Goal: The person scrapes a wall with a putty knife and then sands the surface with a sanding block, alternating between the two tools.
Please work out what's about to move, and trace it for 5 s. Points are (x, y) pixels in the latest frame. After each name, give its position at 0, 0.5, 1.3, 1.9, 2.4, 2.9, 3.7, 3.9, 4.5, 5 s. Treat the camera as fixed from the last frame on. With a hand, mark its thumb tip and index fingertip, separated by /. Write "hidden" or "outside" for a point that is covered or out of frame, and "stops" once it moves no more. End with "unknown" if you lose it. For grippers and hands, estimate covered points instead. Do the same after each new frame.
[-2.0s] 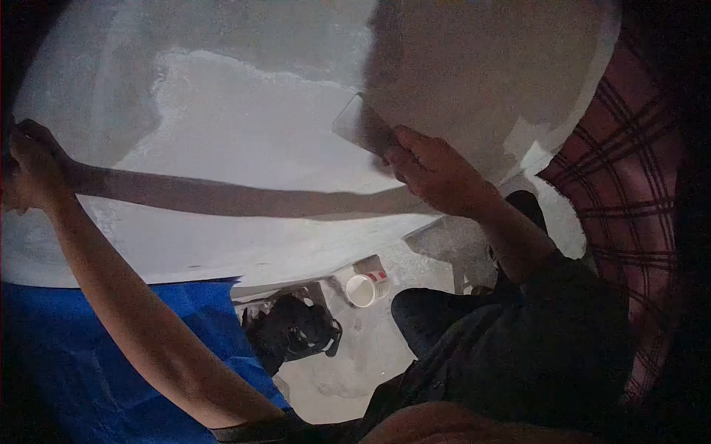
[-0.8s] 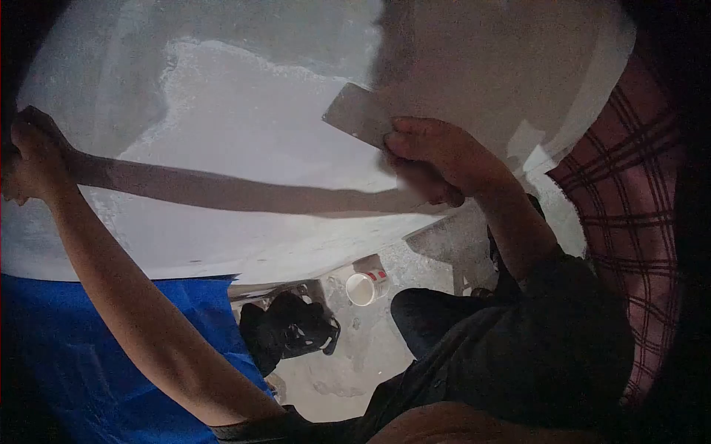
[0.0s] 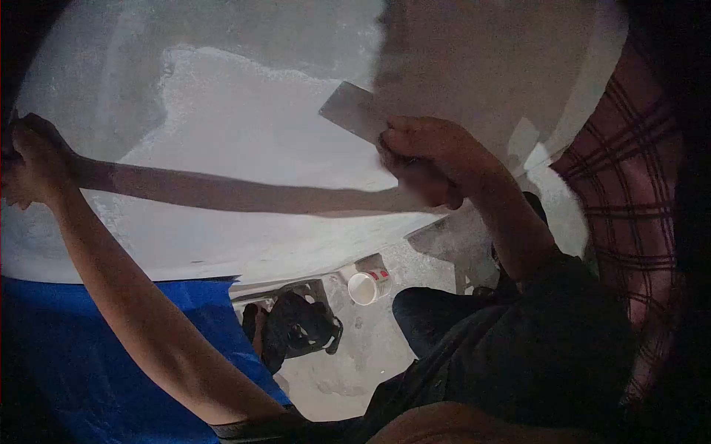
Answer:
narrow metal putty knife: (371, 122) (368, 127) (393, 113) (377, 95) (354, 101) (329, 229) (509, 210) (510, 212) (514, 207) (512, 202)
wide plaster scraper: hidden hidden hidden hidden hidden hidden hidden (16, 150) (99, 79) (127, 60)
right hand: (385, 133)/(396, 157) (384, 130)/(394, 159) (398, 133)/(404, 133) (388, 122)/(396, 108) (363, 125)/(372, 111) (335, 244)/(342, 229) (506, 222)/(507, 210) (508, 226)/(509, 216) (514, 225)/(519, 200) (510, 223)/(511, 205)

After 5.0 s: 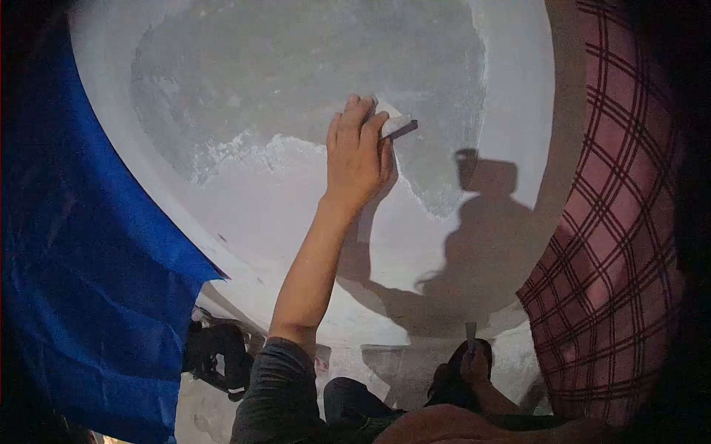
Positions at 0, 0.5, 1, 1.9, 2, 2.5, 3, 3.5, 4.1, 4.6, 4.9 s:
wide plaster scraper: (380, 117) (378, 135) (368, 136) (431, 227) (424, 214) (388, 161) (394, 140) (443, 35) (426, 106) (225, 84) (227, 89)
left hand: (384, 138)/(385, 112) (382, 150)/(387, 132) (391, 159)/(387, 146) (431, 251)/(436, 234) (422, 243)/(427, 232) (399, 200)/(399, 180) (426, 189)/(414, 169) (456, 78)/(444, 59) (399, 127)/(417, 97) (240, 105)/(221, 82) (257, 110)/(232, 89)

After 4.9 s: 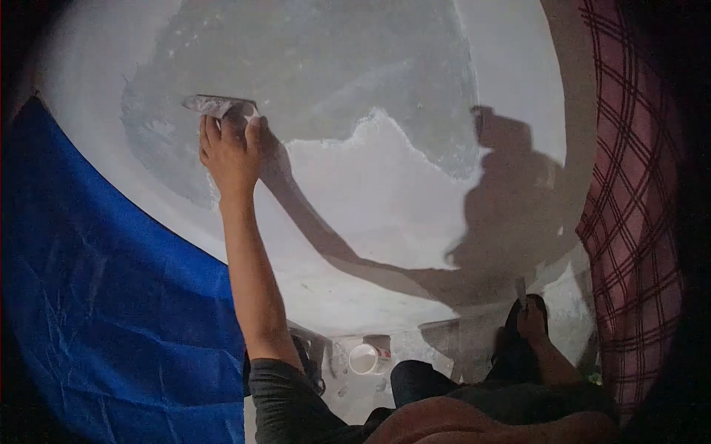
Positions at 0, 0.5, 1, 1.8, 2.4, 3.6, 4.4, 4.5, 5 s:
narrow metal putty knife: (522, 299) (527, 298) (523, 301) (493, 280) (477, 208) (464, 207) stops
wide plaster scraper: (223, 112) (434, 177) (313, 161) (204, 51) (205, 38) (173, 50) (187, 56) stops
left hand: (258, 123)/(229, 110) (430, 199)/(434, 176) (335, 181)/(327, 179) (224, 41)/(206, 36) (236, 26)/(222, 19) (193, 39)/(182, 36) (216, 40)/(203, 33) (210, 39)/(201, 31) (220, 32)/(206, 30)
right hand: (522, 312)/(526, 300) (528, 311)/(532, 302) (523, 311)/(529, 298) (500, 303)/(500, 280) (482, 233)/(483, 205) (465, 229)/(466, 204) (459, 226)/(460, 200) stops

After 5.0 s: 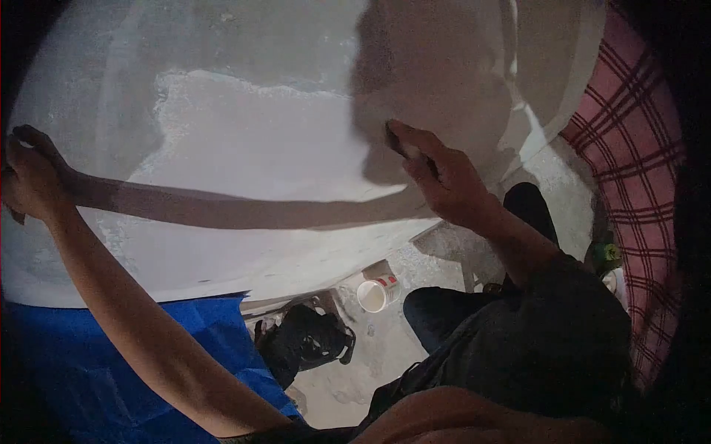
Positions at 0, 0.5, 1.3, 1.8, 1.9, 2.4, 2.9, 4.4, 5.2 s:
narrow metal putty knife: (394, 135) (389, 141) (384, 134) (380, 135) (382, 135) (373, 129) (385, 136) stops
right hand: (409, 164)/(394, 125) (408, 164)/(391, 132) (409, 162)/(387, 126) (404, 163)/(382, 129) (401, 163)/(382, 124) (393, 159)/(375, 121) (403, 162)/(387, 126) stops

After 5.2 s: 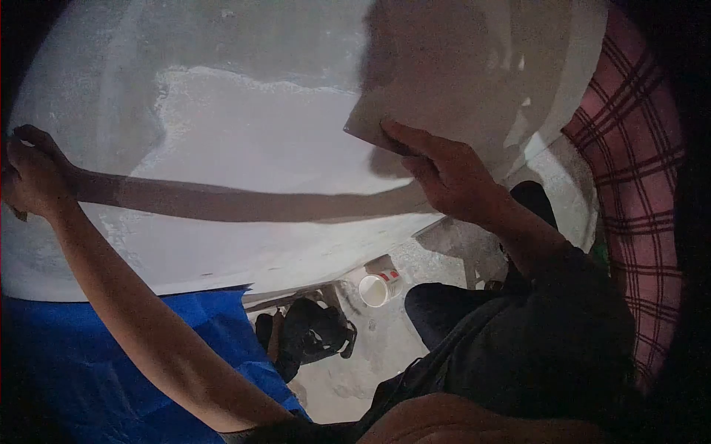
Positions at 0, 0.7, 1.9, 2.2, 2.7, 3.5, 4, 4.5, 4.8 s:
narrow metal putty knife: (384, 133) (378, 133) (376, 133) (380, 130) (382, 130) (387, 132) (380, 131) (400, 130) (398, 128)
right hand: (404, 160)/(386, 121) (400, 161)/(381, 121) (397, 162)/(378, 121) (399, 161)/(381, 121) (401, 161)/(384, 121) (405, 162)/(387, 122) (399, 161)/(380, 125) (418, 157)/(402, 118) (414, 157)/(399, 118)

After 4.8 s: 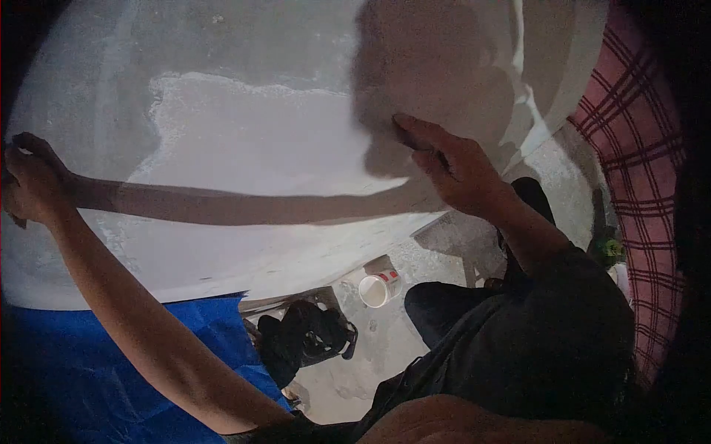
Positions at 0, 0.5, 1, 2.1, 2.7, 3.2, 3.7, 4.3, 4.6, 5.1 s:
narrow metal putty knife: (399, 128) (400, 126) (396, 123) (399, 114) (406, 109) (409, 105) (404, 94) (411, 105) stops
right hand: (416, 157)/(399, 117) (419, 154)/(400, 115) (414, 151)/(396, 115) (420, 152)/(399, 114) (426, 139)/(409, 101) (426, 136)/(412, 94) (422, 124)/(409, 80) (426, 138)/(415, 94) stops

